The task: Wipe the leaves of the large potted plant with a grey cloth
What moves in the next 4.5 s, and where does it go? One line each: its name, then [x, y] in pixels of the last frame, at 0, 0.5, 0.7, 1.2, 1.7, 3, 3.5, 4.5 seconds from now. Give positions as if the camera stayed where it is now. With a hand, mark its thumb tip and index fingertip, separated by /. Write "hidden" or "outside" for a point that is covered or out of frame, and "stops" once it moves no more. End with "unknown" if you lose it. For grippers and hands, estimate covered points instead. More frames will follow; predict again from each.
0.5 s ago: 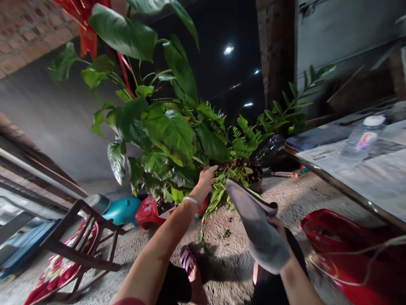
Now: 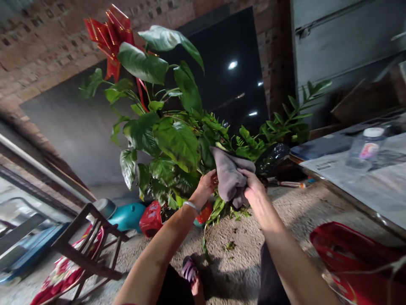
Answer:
grey and yellow cloth: [230, 175] [228, 181] [244, 216] [177, 232] [185, 250] [148, 241] [146, 233] [157, 239]
left hand: [217, 168]/[214, 173] [215, 172]/[214, 175] [214, 194]/[214, 193] [181, 249]/[191, 239] [187, 258]/[182, 241] [150, 249]/[142, 242] [144, 230]/[140, 221] [154, 245]/[161, 230]
right hand: [241, 169]/[246, 170] [233, 174]/[238, 173] [242, 201]/[246, 200] [188, 259]/[186, 228] [216, 259]/[215, 236] [257, 251]/[254, 250] [254, 255]/[250, 255] [288, 269]/[290, 268]

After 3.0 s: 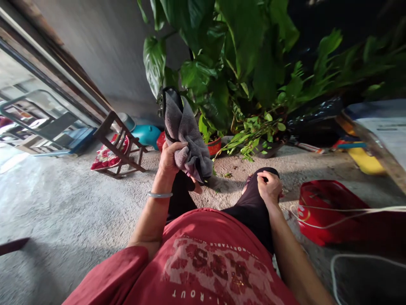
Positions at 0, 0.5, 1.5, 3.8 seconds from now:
grey and yellow cloth: [184, 137] [183, 130] [188, 141] [203, 150]
left hand: [186, 142]/[178, 138] [183, 125]/[176, 120] [188, 143]/[190, 137] unknown
right hand: [260, 176]/[257, 176] [257, 177]/[253, 177] [282, 190]/[283, 191] [228, 122]/[233, 122]

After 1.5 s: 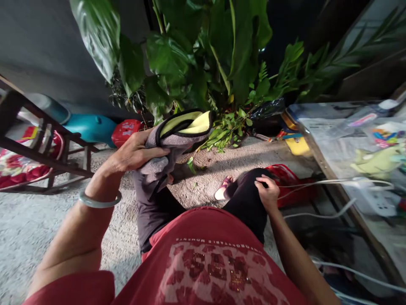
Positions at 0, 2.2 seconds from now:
grey and yellow cloth: [170, 146] [185, 152]
right hand: [257, 181]/[256, 181] [211, 119]/[215, 120]

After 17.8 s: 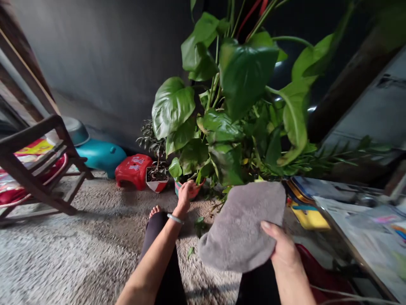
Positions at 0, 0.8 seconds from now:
grey and yellow cloth: [244, 227] [233, 240]
left hand: [193, 180]/[195, 182] [230, 225]/[212, 207]
right hand: [257, 217]/[257, 214] outside/[241, 238]

